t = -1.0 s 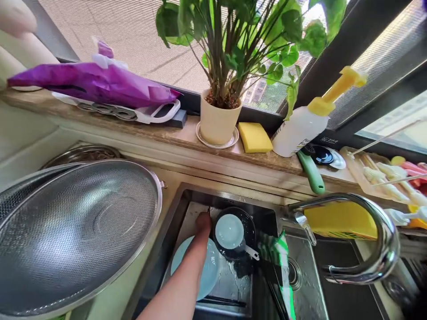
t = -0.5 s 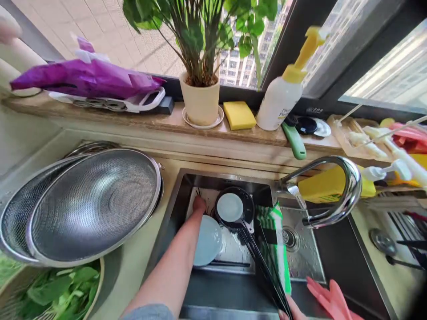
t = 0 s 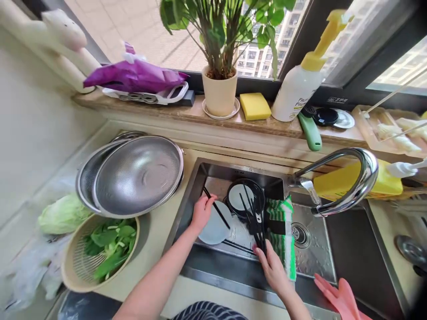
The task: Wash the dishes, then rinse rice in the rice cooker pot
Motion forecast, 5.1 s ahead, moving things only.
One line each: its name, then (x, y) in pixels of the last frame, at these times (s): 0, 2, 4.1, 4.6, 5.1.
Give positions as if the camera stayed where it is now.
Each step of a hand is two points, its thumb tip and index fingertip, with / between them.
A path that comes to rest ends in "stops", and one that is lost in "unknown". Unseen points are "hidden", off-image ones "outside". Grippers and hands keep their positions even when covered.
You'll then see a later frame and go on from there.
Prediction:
bunch of black chopsticks: (256, 222) (198, 238) (258, 247) (253, 243) (254, 239)
left hand: (214, 197)/(217, 198) (208, 249)/(211, 246) (271, 222)/(264, 223) (263, 224)/(256, 227) (265, 226)/(257, 227)

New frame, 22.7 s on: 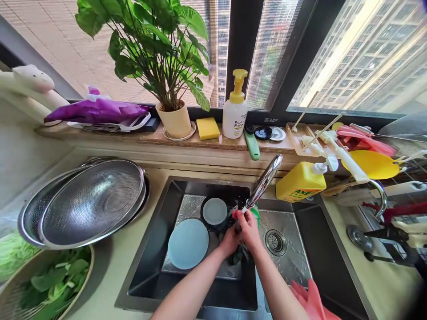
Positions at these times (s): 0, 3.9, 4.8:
bunch of black chopsticks: (240, 236) (235, 221) (235, 226)
left hand: (247, 230)/(247, 223) (236, 215)/(244, 213) (236, 197)/(236, 199)
right hand: (237, 210)/(235, 213) (237, 216)/(235, 209) (235, 229)/(232, 236)

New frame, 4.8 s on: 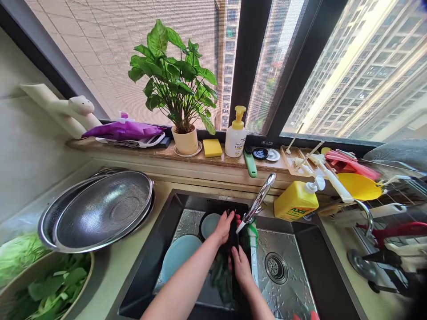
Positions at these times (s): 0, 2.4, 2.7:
bunch of black chopsticks: (234, 242) (204, 261) (210, 263)
green and white striped dishcloth: (222, 277) (220, 274) (228, 258)
left hand: (236, 212)/(236, 215) (211, 253)/(215, 260) (219, 257)/(219, 260)
right hand: (234, 245)/(230, 253) (220, 275)/(222, 278) (231, 258)/(230, 262)

